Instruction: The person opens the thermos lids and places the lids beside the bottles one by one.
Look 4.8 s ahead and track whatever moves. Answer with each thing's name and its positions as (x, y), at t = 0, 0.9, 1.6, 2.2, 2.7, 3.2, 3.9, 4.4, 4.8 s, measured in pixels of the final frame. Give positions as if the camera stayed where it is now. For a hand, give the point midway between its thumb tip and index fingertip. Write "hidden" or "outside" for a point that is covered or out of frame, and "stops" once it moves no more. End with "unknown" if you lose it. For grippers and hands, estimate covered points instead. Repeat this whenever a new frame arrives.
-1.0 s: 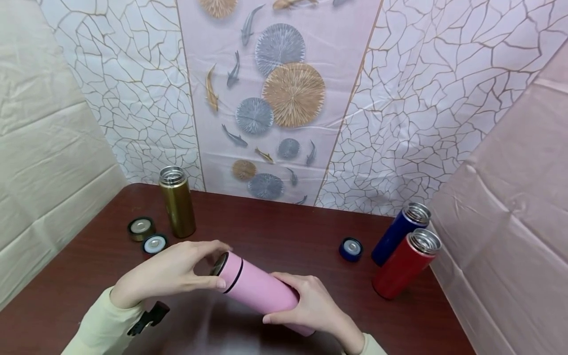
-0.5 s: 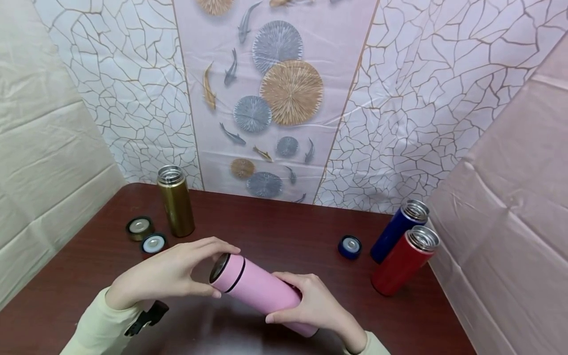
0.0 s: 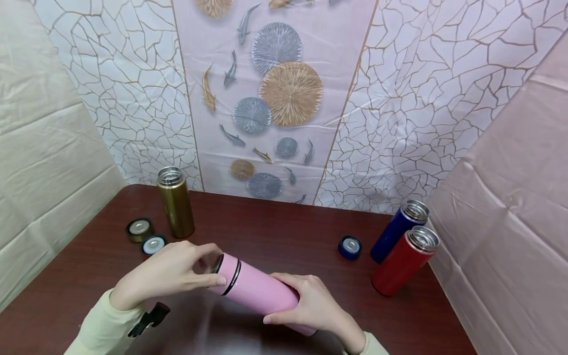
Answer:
pink thermos bottle: (271, 299) (270, 300) (268, 302) (272, 298) (269, 302) (269, 299) (276, 285) stops
pink thermos lid: (225, 273) (224, 276) (219, 280) (225, 273) (219, 279) (210, 273) (204, 230) (195, 227) (193, 238)
left hand: (230, 270) (236, 278) (229, 277) (238, 276) (235, 281) (223, 271) (215, 230) (206, 225) (204, 235)
right hand: (271, 296) (272, 296) (270, 299) (274, 294) (272, 299) (274, 297) (280, 285) stops

